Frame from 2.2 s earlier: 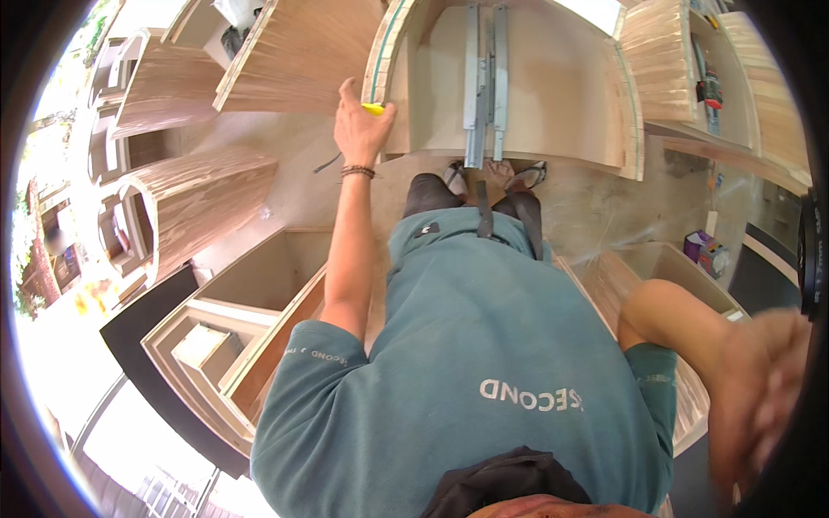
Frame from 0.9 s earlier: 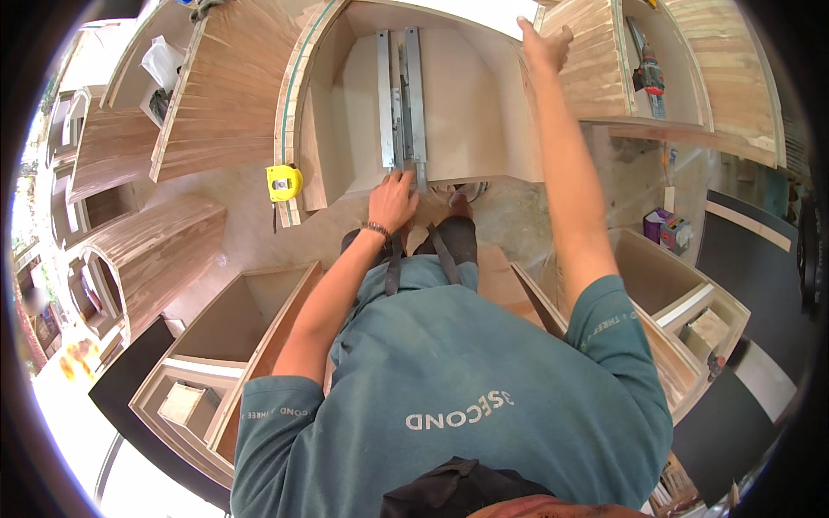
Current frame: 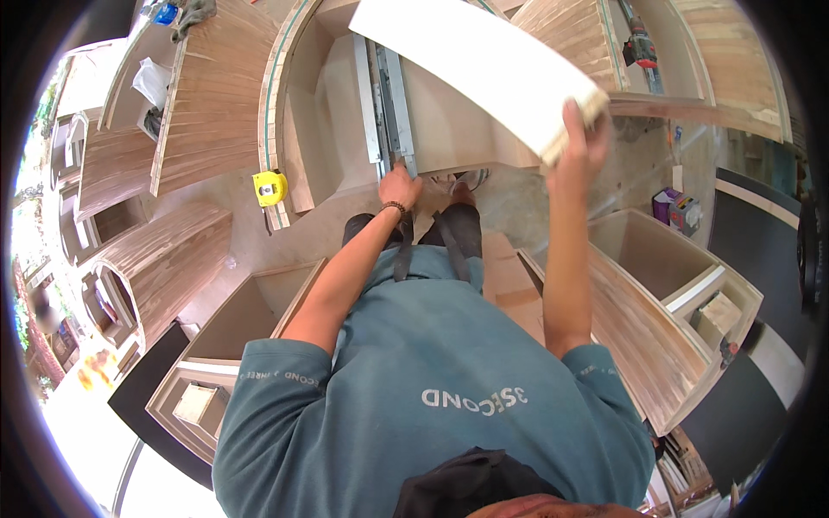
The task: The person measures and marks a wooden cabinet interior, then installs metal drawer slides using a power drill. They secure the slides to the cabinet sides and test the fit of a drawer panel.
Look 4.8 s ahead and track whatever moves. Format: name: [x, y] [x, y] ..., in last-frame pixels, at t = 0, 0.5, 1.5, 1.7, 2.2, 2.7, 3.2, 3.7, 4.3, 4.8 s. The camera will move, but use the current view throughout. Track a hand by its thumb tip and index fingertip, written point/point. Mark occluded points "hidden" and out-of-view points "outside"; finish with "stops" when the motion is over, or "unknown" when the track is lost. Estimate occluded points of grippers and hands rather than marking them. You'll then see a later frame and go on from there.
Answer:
white rectangular wooden panel: [482, 62] [479, 182] [409, 125] stops
metal drawer slide: [370, 106] [370, 106] [370, 106] [370, 106] [368, 113] [374, 112] [424, 117] [460, 111] [454, 106] [454, 106]
metal drawer slide: [399, 110] [392, 99] [410, 96] [416, 97] [427, 101] [464, 135] [500, 156] [508, 162] [458, 158] [394, 131]
left hand: [416, 180]/[399, 170] [416, 162]/[409, 164] [447, 170]/[428, 163] [455, 171]/[434, 166] [401, 155]/[377, 148] [392, 136]/[365, 129] [442, 149]/[419, 147] [478, 142]/[449, 131] [445, 139]/[434, 140] [406, 142]/[381, 127]
right hand: [571, 103]/[580, 94] [532, 240]/[539, 234] [452, 154]/[449, 161] [420, 108]/[422, 119] [417, 129]/[428, 119] [453, 180]/[464, 171] [485, 213]/[496, 205] [498, 222]/[510, 209] [460, 214]/[473, 197] [391, 201]/[412, 176]

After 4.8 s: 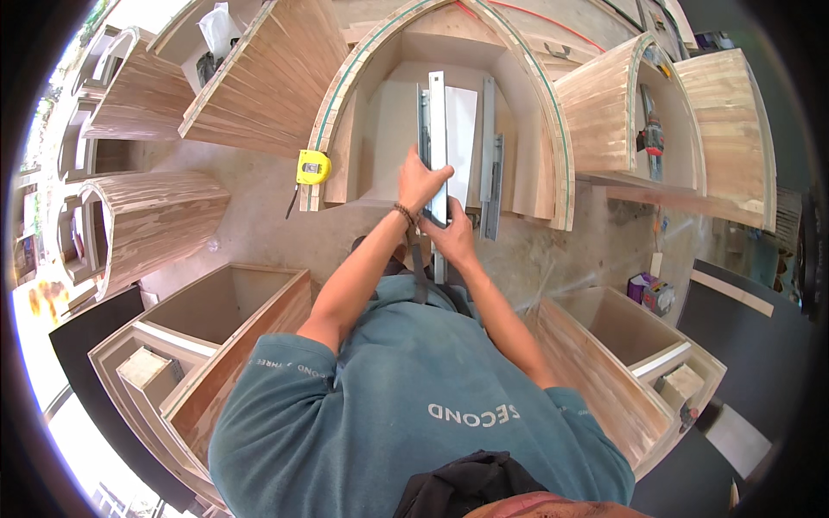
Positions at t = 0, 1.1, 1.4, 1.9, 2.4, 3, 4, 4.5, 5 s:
white rectangular wooden panel: [460, 149] [460, 149] [460, 149] [460, 149] [460, 149] [446, 155] stops
metal drawer slide: [491, 158] [489, 157] [491, 155] [477, 160] [420, 164] [408, 148] [408, 148] [405, 154] [408, 164]
metal drawer slide: [434, 158] [344, 169] [320, 183] [306, 178] [306, 186] [378, 159] [488, 170] [483, 153] [480, 147]
left hand: [447, 169]/[425, 151] [372, 191]/[346, 173] [354, 201]/[326, 187] [339, 198]/[315, 184] [334, 212]/[306, 192] [371, 209]/[354, 171] [431, 225]/[431, 200] [398, 169]/[385, 150] [394, 174]/[393, 155]
right hand: [420, 217]/[442, 202] [489, 165]/[478, 165] [489, 168]/[478, 171] [473, 171]/[464, 154] [410, 159]/[434, 149] [423, 154]/[443, 124] [470, 209]/[488, 212] [471, 185]/[491, 184] [475, 173]/[491, 168]

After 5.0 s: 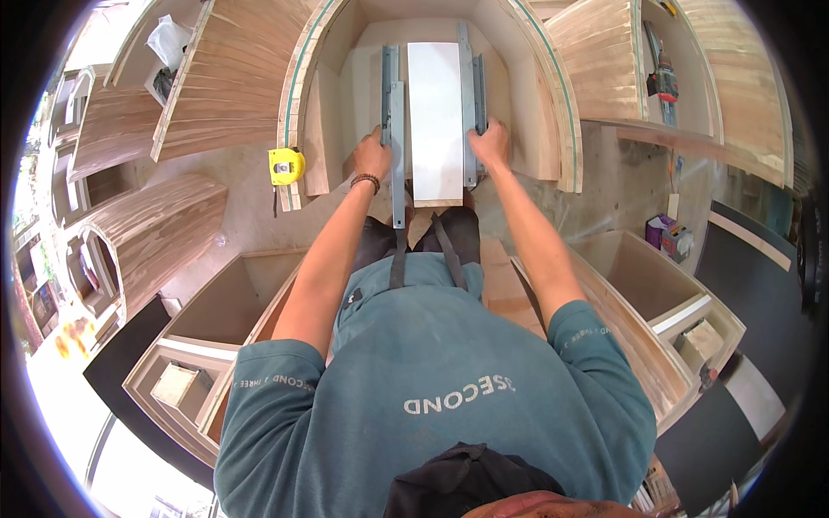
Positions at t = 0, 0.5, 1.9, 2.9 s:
white rectangular wooden panel: [437, 122] [435, 123] [430, 101] [430, 99]
metal drawer slide: [394, 133] [400, 137] [396, 140] [392, 117]
left hand: [381, 145]/[377, 125] [388, 146]/[388, 128] [401, 165]/[381, 132] [411, 182]/[438, 140]
right hand: [470, 132]/[487, 123] [440, 203]/[436, 205] [463, 169]/[466, 171] [435, 171]/[432, 171]

